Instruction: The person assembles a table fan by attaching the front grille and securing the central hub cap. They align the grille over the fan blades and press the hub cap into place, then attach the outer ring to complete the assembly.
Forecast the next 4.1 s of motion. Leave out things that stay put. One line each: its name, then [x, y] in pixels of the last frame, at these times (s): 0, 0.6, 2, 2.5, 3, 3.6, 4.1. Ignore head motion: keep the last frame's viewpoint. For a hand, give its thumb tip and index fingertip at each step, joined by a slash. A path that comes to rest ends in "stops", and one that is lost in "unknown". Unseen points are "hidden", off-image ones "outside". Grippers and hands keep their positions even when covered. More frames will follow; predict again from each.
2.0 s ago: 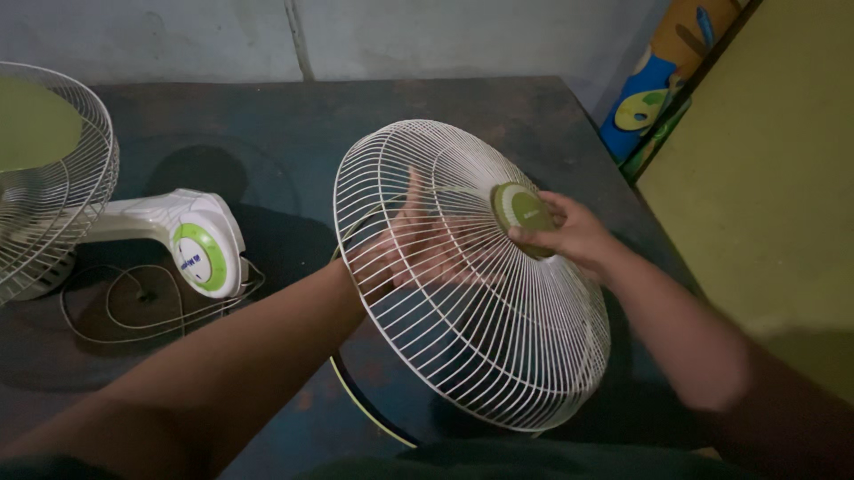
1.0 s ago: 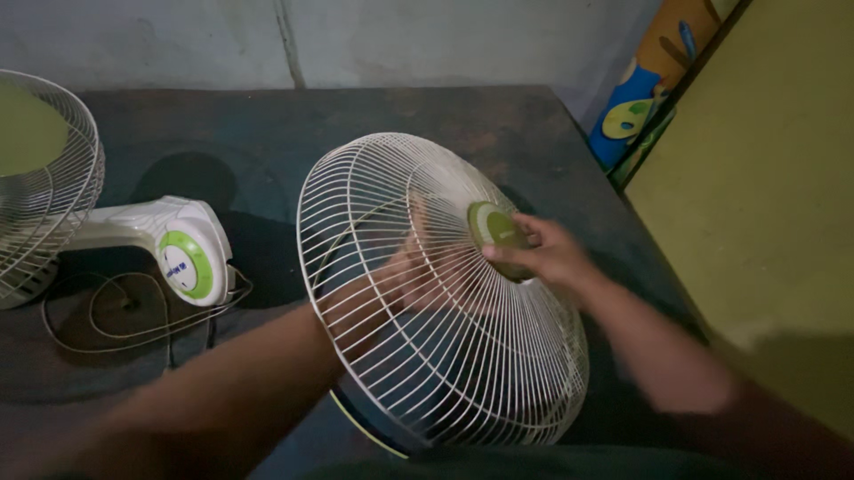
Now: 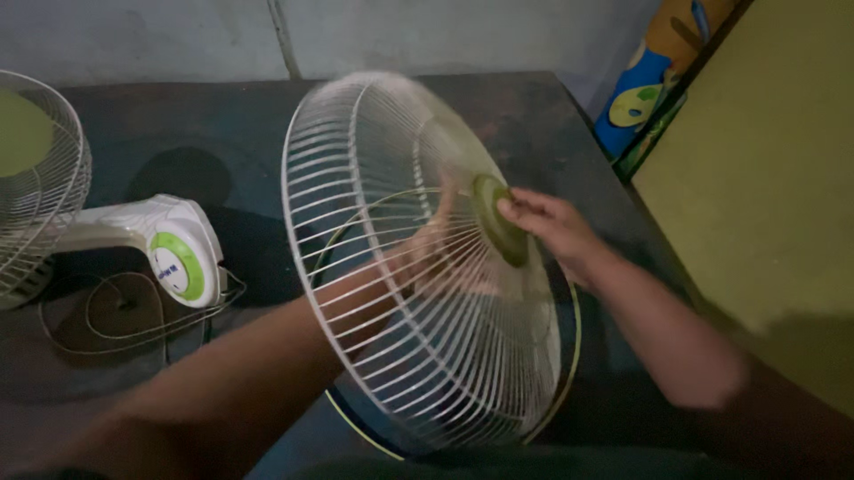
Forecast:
white wire front grille: [424, 264] [497, 192] [495, 195] [462, 202] [408, 200] [321, 201] [271, 225]
green round hub cap: [500, 220] [492, 192] [490, 201] [470, 194] [451, 198] [429, 201] [390, 249]
left hand: [444, 176]/[504, 218] [520, 150]/[508, 187] [504, 69]/[513, 59] [387, 70]/[458, 106] [380, 119]/[429, 132] [60, 77]/[326, 128] [62, 80]/[161, 64]
right hand: [507, 207]/[513, 196] [505, 174]/[478, 181] [512, 164]/[493, 174] [496, 176]/[481, 187] [458, 147]/[446, 178] [443, 182]/[437, 190] [379, 256]/[427, 225]

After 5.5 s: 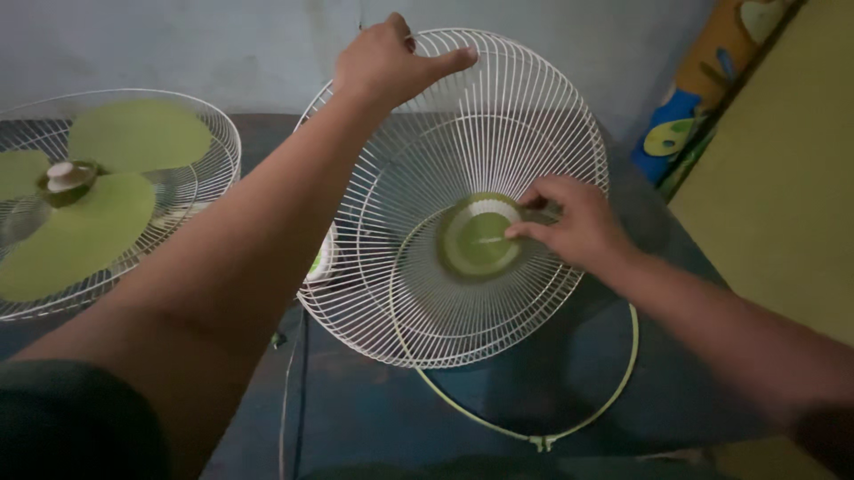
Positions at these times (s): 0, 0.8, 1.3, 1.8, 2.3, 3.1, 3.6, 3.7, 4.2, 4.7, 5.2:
white wire front grille: [451, 197] [450, 207] [454, 202] [454, 200] [449, 200] [448, 202] [462, 203] [461, 206] [468, 208] [494, 214] [557, 162]
green round hub cap: [482, 236] [472, 242] [472, 240] [469, 241] [475, 238] [471, 238] [478, 244] [481, 244] [484, 236] [470, 241] [499, 184]
left hand: [473, 62]/[403, 47] [458, 77]/[391, 50] [459, 77]/[393, 51] [464, 79]/[398, 51] [460, 72]/[390, 48] [450, 76]/[386, 54] [456, 87]/[398, 54] [462, 90]/[404, 53] [466, 86]/[411, 55] [467, 83]/[432, 57] [496, 154]/[472, 110]
right hand: [511, 238]/[527, 208] [497, 246]/[499, 205] [449, 282]/[508, 196] [458, 287]/[489, 197] [458, 279]/[534, 207] [491, 238]/[563, 190] [524, 250]/[601, 132] [523, 249]/[587, 133] [531, 238]/[595, 137] [634, 170]/[616, 178] [691, 139]/[691, 156]

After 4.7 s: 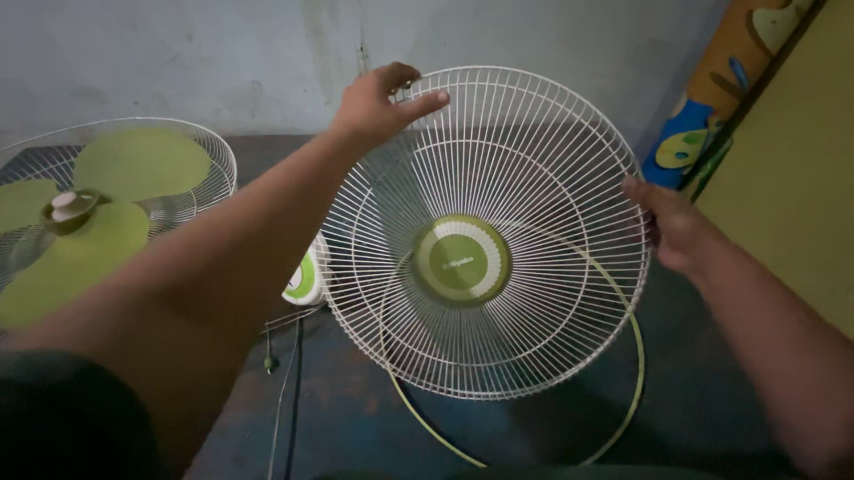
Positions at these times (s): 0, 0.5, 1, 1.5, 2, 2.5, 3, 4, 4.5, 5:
white wire front grille: [484, 232] [545, 177] [530, 218] [523, 233] [531, 241] [527, 231] [521, 219] [507, 214] [513, 219] [513, 219]
green round hub cap: [460, 260] [484, 203] [460, 197] [463, 197] [475, 203] [468, 196] [456, 193] [440, 190] stops
left hand: [445, 103]/[413, 77] [479, 172]/[453, 129] [482, 215]/[468, 166] [479, 198]/[472, 159] [493, 203]/[492, 164] [486, 197]/[485, 156] [463, 197]/[471, 151] [458, 164]/[442, 156] [465, 194]/[447, 164] [468, 183]/[440, 168]
right hand: [629, 181]/[612, 189] [686, 147]/[688, 164] [661, 142]/[605, 166] [585, 196]/[575, 172] [615, 215]/[603, 177] [606, 192]/[590, 160] [595, 178]/[580, 142] [567, 174]/[551, 137] [576, 177]/[563, 139] [572, 182]/[559, 143]

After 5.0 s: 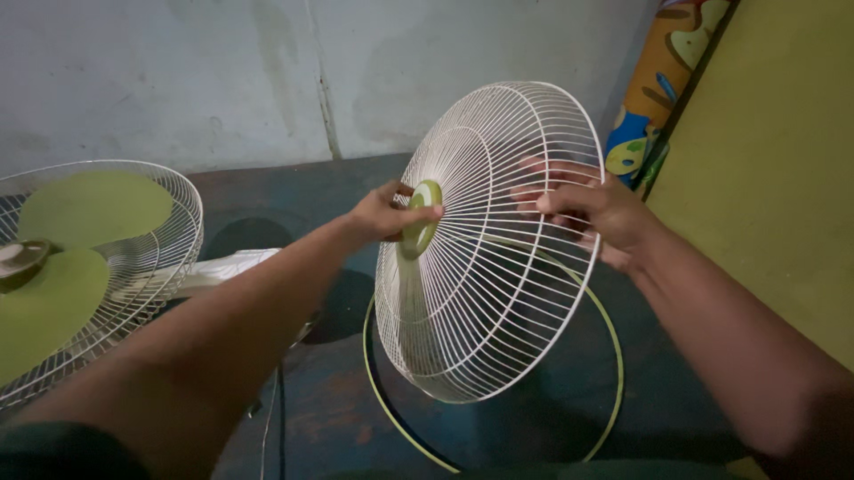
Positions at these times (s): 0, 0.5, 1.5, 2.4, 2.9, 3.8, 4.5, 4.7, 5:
white wire front grille: [488, 241] [496, 247] [503, 253] [506, 259] [512, 264] [512, 272] stops
green round hub cap: [420, 219] [430, 225] [406, 193] [397, 202] [409, 227] [455, 227] [449, 228] [450, 228] [455, 237]
left hand: [441, 208]/[412, 196] [431, 263]/[448, 188] [386, 169]/[413, 183] [358, 172]/[422, 187] [407, 203]/[414, 212] [467, 231]/[444, 212] [470, 228]/[432, 215] [475, 231]/[439, 210] [472, 245]/[450, 213]
right hand: [541, 203]/[525, 166] [560, 209]/[544, 173] [587, 221]/[568, 186] [595, 221]/[578, 193] [610, 234]/[593, 200] [601, 233]/[584, 201] [598, 238]/[583, 206] [601, 242]/[588, 211] [606, 243]/[593, 212]

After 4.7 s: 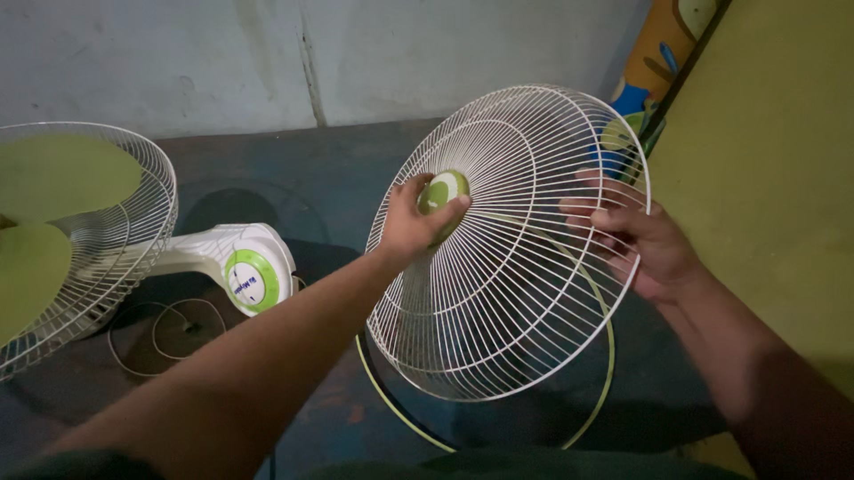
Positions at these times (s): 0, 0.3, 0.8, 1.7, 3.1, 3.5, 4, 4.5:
white wire front grille: [507, 243] [510, 245] [510, 248] [501, 275] [497, 248] [497, 216] [453, 205] [338, 210]
green round hub cap: [443, 199] [449, 208] [449, 203] [490, 215] [447, 213] [445, 195] [413, 186] [308, 184]
left hand: [470, 202]/[430, 179] [468, 216]/[441, 183] [464, 214]/[444, 182] [510, 212]/[487, 205] [382, 219]/[371, 205] [324, 243]/[348, 260] [243, 264]/[273, 265] [69, 284]/[111, 275]
right hand: [602, 215]/[587, 182] [606, 216]/[592, 183] [600, 207]/[585, 179] [574, 265]/[576, 275] [605, 236]/[596, 217] [641, 215]/[613, 203] [614, 188]/[599, 184] [526, 190]/[526, 206]

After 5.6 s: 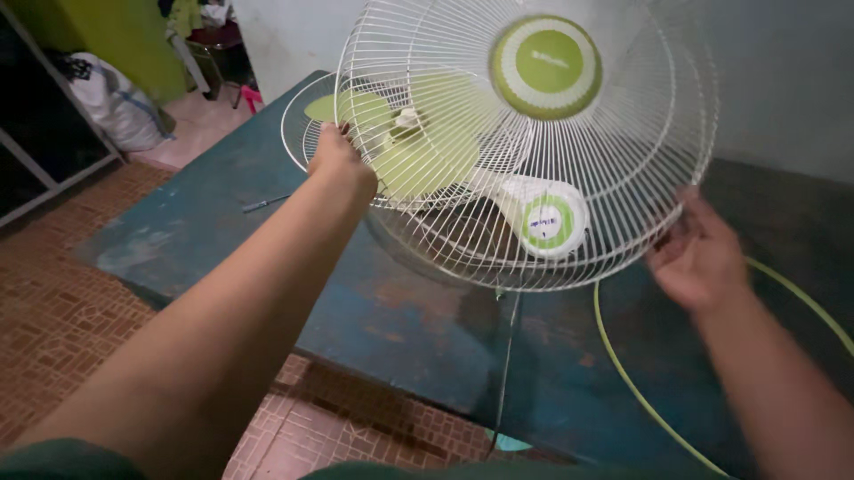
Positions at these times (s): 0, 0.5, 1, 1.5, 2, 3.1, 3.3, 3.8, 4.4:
white wire front grille: [527, 117] [464, 91] [429, 101] [422, 121] [417, 115] [418, 128] [419, 130] [407, 119] [403, 116]
green round hub cap: [546, 67] [484, 39] [434, 50] [424, 64] [422, 61] [426, 78] [426, 80] [416, 71] [414, 68]
left hand: [331, 126]/[353, 127] [317, 132]/[337, 133] [280, 64]/[300, 85] [314, 91]/[304, 119] [307, 98]/[294, 123] [314, 105]/[304, 132] [318, 91]/[302, 105] [359, 64]/[343, 45] [381, 52]/[385, 30]
right hand: [693, 192]/[678, 194] [587, 187]/[583, 187] [577, 142]/[556, 132] [553, 98]/[541, 110] [549, 105]/[545, 113] [549, 117]/[548, 130] [557, 121]/[558, 136] [538, 98]/[578, 96] [535, 99]/[577, 89]

